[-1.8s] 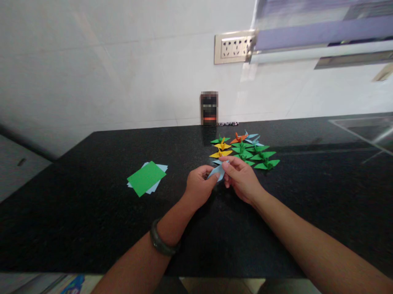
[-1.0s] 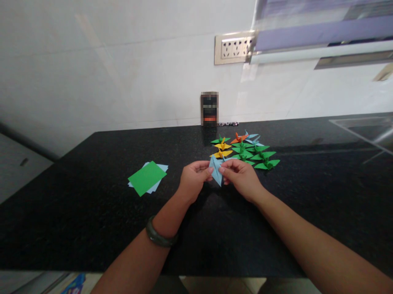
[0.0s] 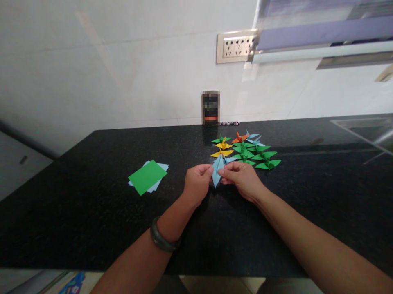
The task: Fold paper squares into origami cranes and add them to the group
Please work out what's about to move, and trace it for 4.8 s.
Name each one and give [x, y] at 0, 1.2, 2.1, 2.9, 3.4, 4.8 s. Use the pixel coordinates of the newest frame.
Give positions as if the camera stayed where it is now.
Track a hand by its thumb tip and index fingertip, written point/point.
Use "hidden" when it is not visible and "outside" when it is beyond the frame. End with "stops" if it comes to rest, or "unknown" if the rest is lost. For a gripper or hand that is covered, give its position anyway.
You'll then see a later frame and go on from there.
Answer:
left hand: [215, 168]/[217, 167] [222, 174]/[222, 172] [219, 171]/[218, 185] [220, 170]/[218, 174] [215, 172]/[214, 174] [217, 174]/[218, 168]
right hand: [218, 172]/[222, 172] [219, 170]/[223, 171] [225, 160]/[225, 169] [224, 163]/[230, 174] [221, 177]/[213, 174] [219, 176]/[216, 179]

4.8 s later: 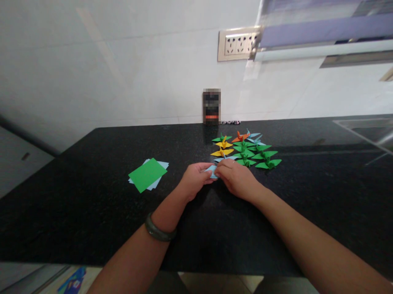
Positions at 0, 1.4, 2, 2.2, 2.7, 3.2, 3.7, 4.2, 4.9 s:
right hand: [219, 174]/[216, 178] [220, 168]/[217, 164] [221, 166]/[217, 166] [220, 166]/[218, 165] [221, 166]/[218, 166] [221, 166]/[218, 168] [221, 166]/[216, 167] [220, 168]/[222, 172] [215, 173]/[218, 175]

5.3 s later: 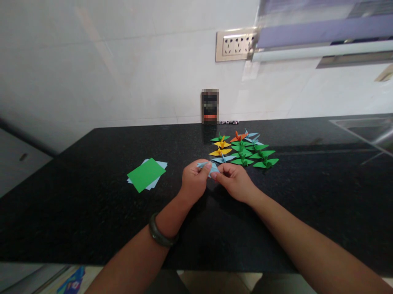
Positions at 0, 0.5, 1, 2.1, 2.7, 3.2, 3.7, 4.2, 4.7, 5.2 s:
left hand: [211, 164]/[211, 168] [211, 158]/[213, 170] [211, 160]/[209, 170] [211, 161]/[210, 172] [220, 169]/[214, 173] [215, 167]/[213, 166] stops
right hand: [212, 174]/[216, 180] [221, 167]/[214, 165] [214, 170]/[212, 171] [213, 171]/[212, 172] [217, 167]/[215, 175] [216, 167]/[214, 163] [216, 167]/[216, 170] [220, 168]/[222, 174] [216, 167]/[216, 170] [215, 169]/[215, 173]

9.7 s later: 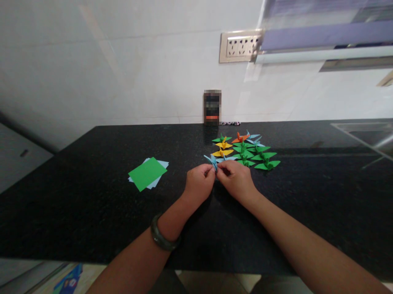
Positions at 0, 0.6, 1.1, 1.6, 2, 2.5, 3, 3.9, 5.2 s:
light blue folded origami paper: [214, 163] [215, 164] [215, 164] [215, 163] [219, 163] [221, 163] [220, 169] [220, 167] [213, 164]

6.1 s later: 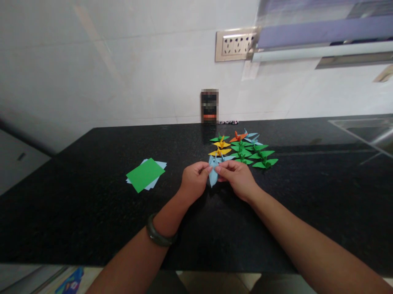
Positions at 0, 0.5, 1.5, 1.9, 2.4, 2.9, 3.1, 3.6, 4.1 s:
left hand: [211, 168]/[212, 172] [219, 172]/[216, 179] [218, 174]/[211, 171] [220, 172]/[215, 173] [218, 172]/[215, 175] [217, 173]/[215, 178] [217, 172]/[215, 177] [223, 175]/[220, 177] [220, 174]/[220, 176]
right hand: [215, 168]/[217, 170] [216, 172]/[217, 176] [221, 166]/[226, 171] [217, 168]/[220, 172] [218, 166]/[221, 163] [217, 168]/[222, 166] [217, 170]/[223, 168] [220, 171]/[223, 171] [219, 171]/[224, 162]

